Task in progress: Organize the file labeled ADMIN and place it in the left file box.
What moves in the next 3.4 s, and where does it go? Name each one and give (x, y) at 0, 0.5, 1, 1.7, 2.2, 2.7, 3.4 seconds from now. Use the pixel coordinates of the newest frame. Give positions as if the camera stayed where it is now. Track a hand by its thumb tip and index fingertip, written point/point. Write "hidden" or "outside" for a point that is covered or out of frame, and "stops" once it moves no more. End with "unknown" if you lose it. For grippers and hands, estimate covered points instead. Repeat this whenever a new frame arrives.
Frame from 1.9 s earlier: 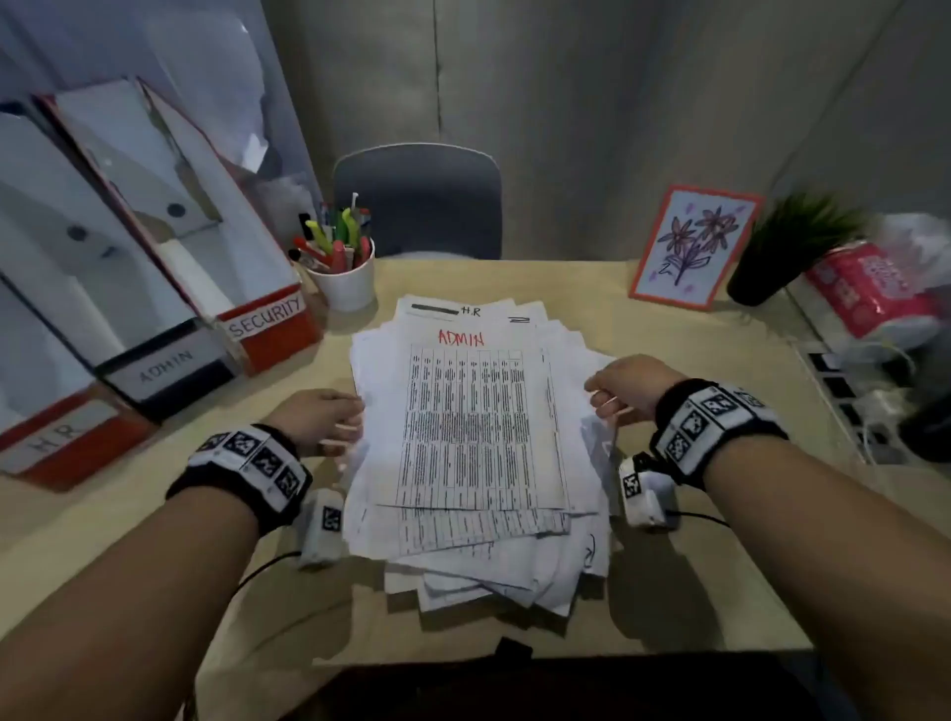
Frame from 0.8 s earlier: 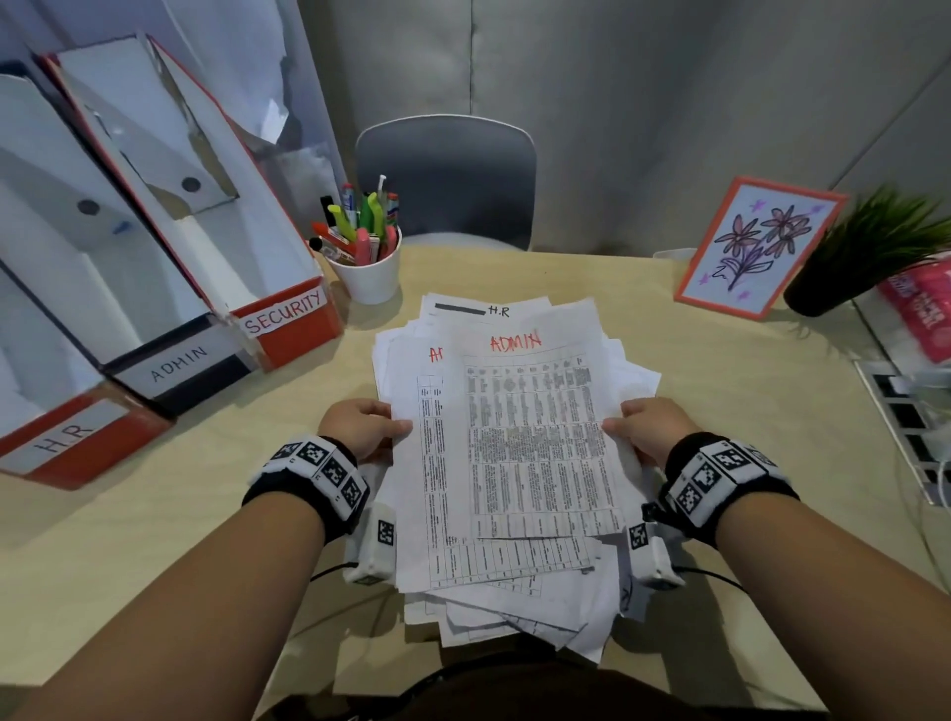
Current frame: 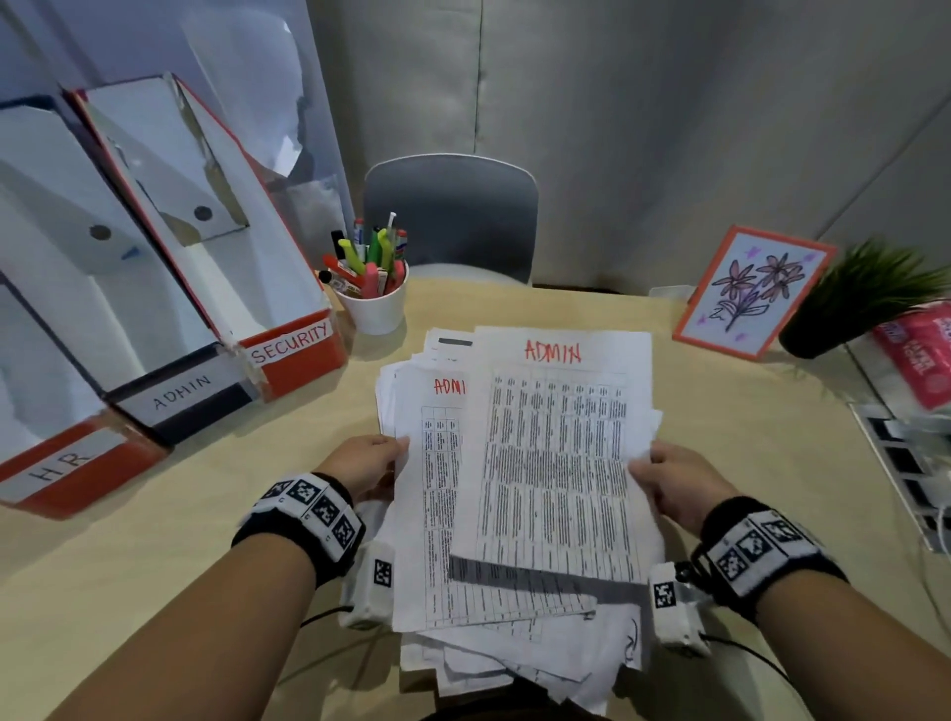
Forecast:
bundle of ADMIN papers: (547, 458) (503, 504) (507, 530) (518, 539) (526, 530) (522, 539) (556, 342)
left hand: (408, 436)/(411, 453) (426, 481)/(430, 472) (394, 485)/(401, 486) (410, 474)/(423, 471) (400, 490)/(420, 496) (394, 506)/(430, 501) (435, 358)/(453, 330)
right hand: (632, 473)/(635, 474) (586, 512)/(584, 500) (589, 503)/(590, 497) (592, 499)/(594, 496) (597, 516)/(594, 502) (592, 507)/(588, 478) (629, 387)/(633, 342)

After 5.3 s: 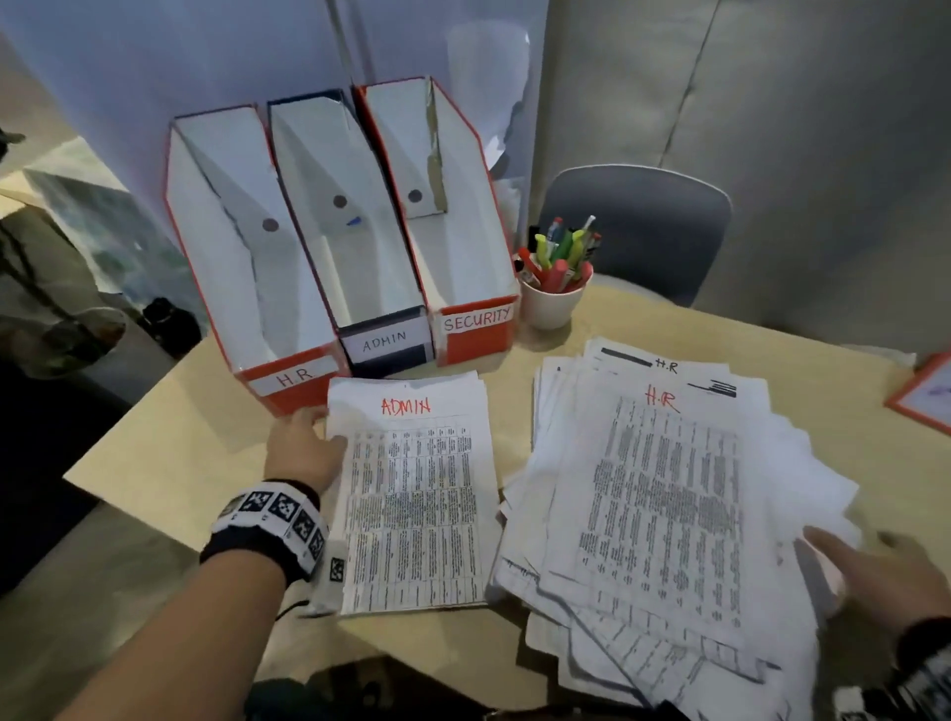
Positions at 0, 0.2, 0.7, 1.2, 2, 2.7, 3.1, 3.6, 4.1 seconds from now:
bundle of HR papers with red heading: (661, 505) (661, 505) (663, 506) (817, 498) (667, 549) (725, 618) (675, 567) (677, 567) (665, 571)

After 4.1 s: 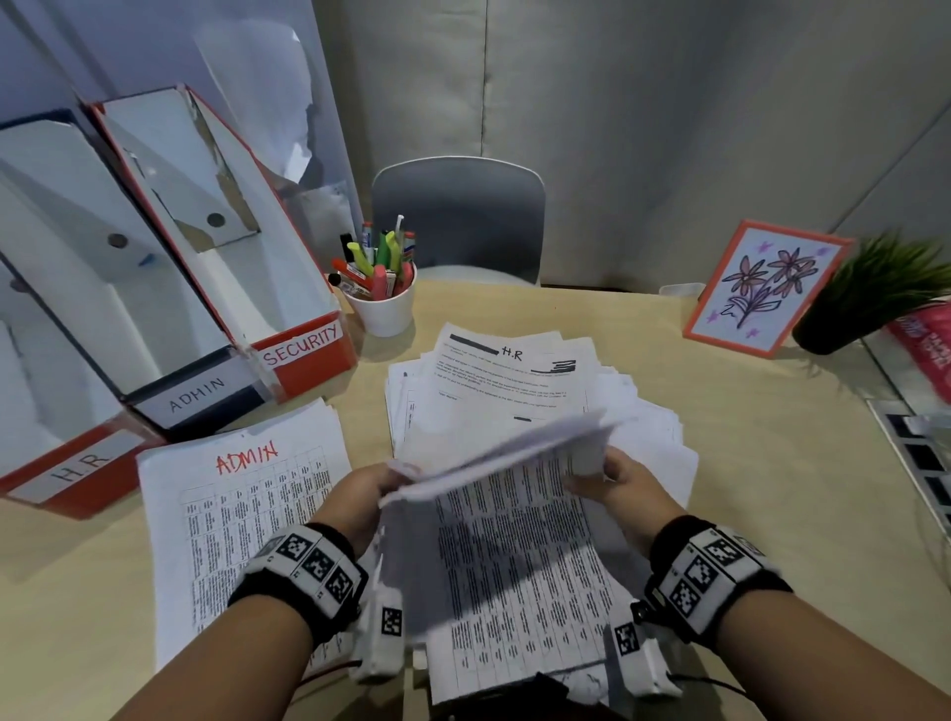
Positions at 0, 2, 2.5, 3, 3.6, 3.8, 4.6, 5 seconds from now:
bundle of HR papers with red heading: (513, 550) (742, 417) (871, 471) (866, 470) (835, 458) stops
bundle of HR papers with black heading: hidden (563, 414) (563, 414) (563, 414) (532, 434) (508, 439) (685, 396) (538, 506)
left hand: (413, 480)/(427, 487) (550, 433)/(550, 430) unknown
right hand: (557, 482)/(558, 462) (774, 441)/(762, 447) (919, 502)/(913, 499) (915, 497)/(925, 500) (582, 438)/(621, 452) (558, 446)/(593, 448) (742, 429)/(731, 430) (604, 498)/(603, 494)

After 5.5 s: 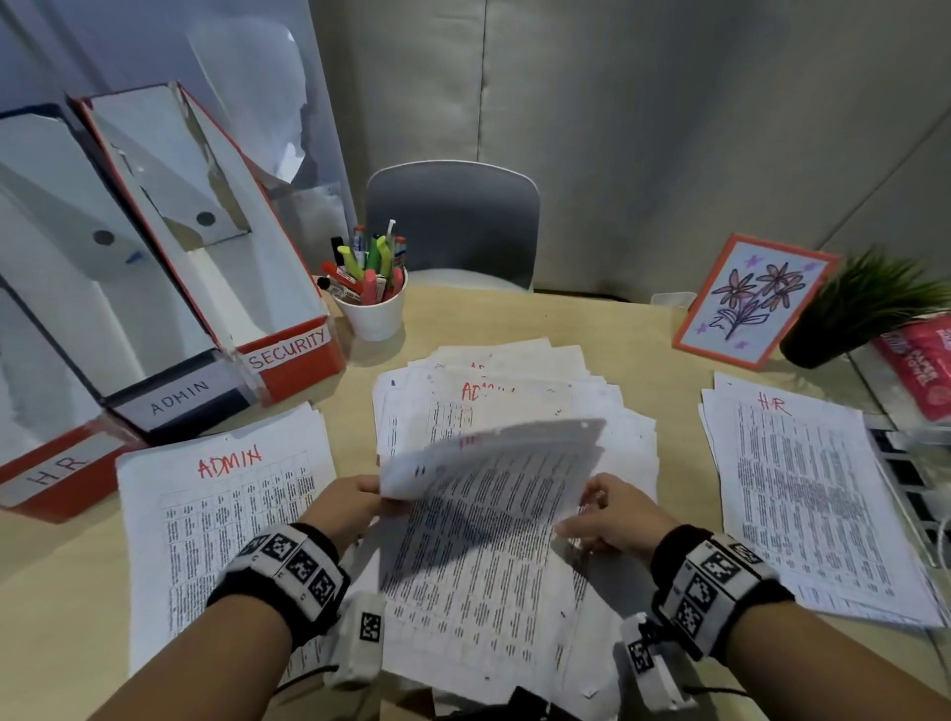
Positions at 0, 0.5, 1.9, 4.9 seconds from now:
bundle of HR papers with black heading: (483, 543) (492, 549) (529, 571) hidden
left hand: (403, 508)/(411, 502) (362, 509)/(397, 489) (426, 537)/(446, 520) unknown
right hand: (556, 533)/(570, 507) (570, 537)/(557, 514) (608, 512)/(610, 523) unknown

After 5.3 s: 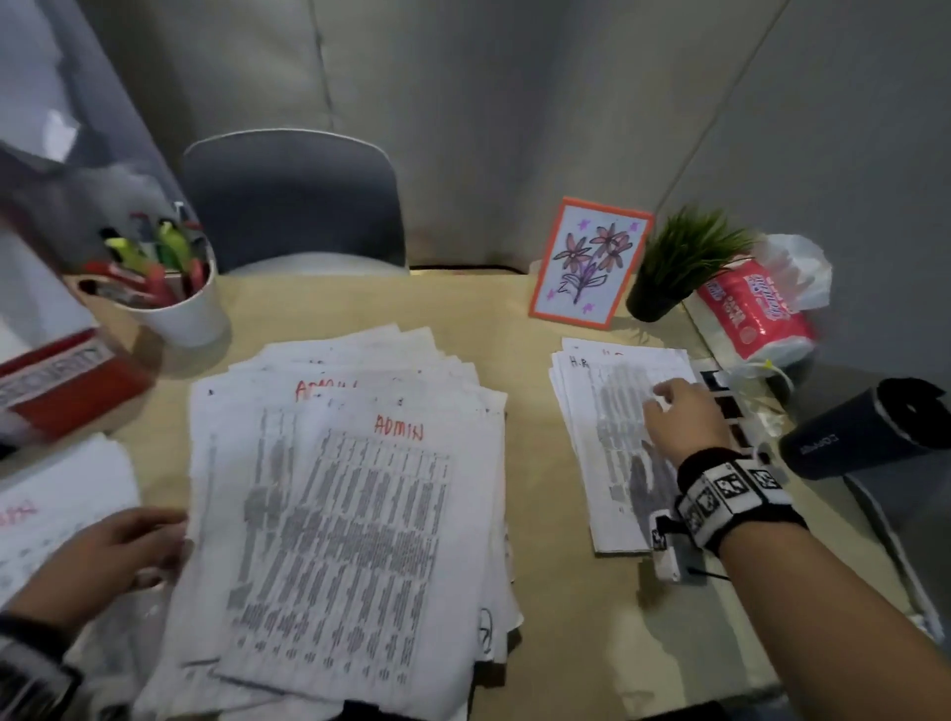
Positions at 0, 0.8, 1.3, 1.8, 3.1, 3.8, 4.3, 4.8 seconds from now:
second bundle of ADMIN papers: (364, 550) (391, 519) (401, 571) (382, 593) (340, 563) (354, 565) (337, 562) (311, 478)

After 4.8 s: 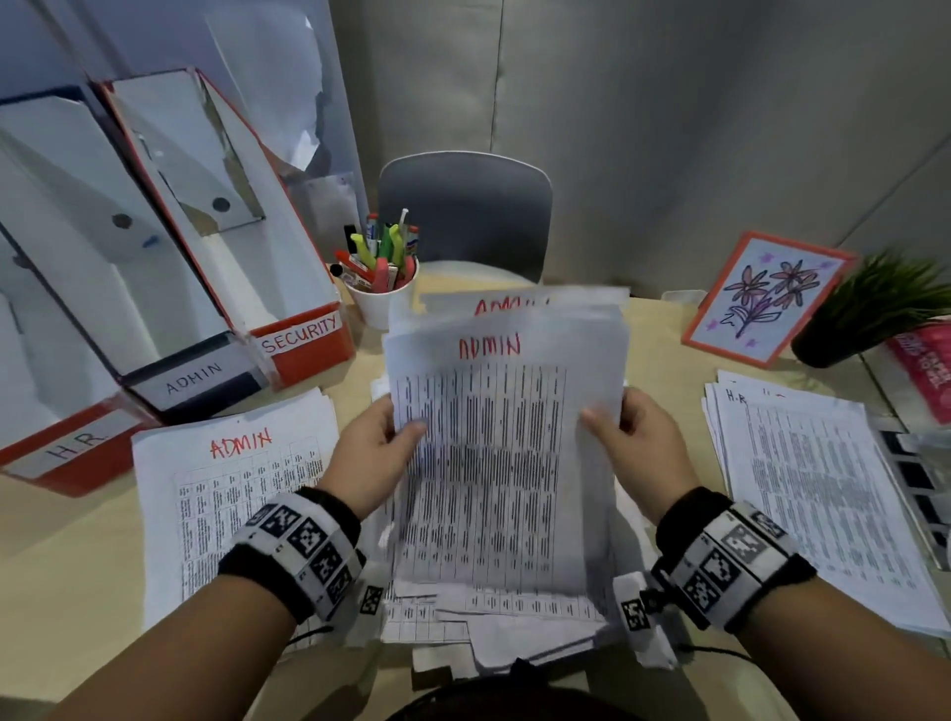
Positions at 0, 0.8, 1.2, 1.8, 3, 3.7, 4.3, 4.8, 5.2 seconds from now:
second bundle of ADMIN papers: (498, 453) (515, 386) (657, 420) (745, 479) (259, 511) (228, 503) stops
SECURITY sheet numbered 13: (534, 518) (534, 518) (534, 518) (534, 518) (534, 518) (534, 518) (539, 511) (583, 491) (573, 485)
SECURITY sheet with small red heading: (482, 409) (482, 409) (482, 409) (482, 409) (482, 409) (482, 409) (482, 409) (436, 456) (431, 454)
left hand: (434, 413)/(414, 424) (432, 405)/(435, 398) (356, 456)/(356, 451) (366, 465)/(352, 450) (187, 533)/(185, 532) (376, 466)/(375, 454) (407, 474)/(371, 459) (394, 477)/(356, 442) (368, 471)/(372, 457)
right hand: (589, 407)/(586, 402) (607, 421)/(593, 416) (766, 433)/(753, 438) (850, 514)/(854, 522) (584, 488)/(622, 484) (581, 464)/(611, 456) (598, 488)/(614, 462) (652, 488)/(646, 480) (644, 484)/(640, 479)

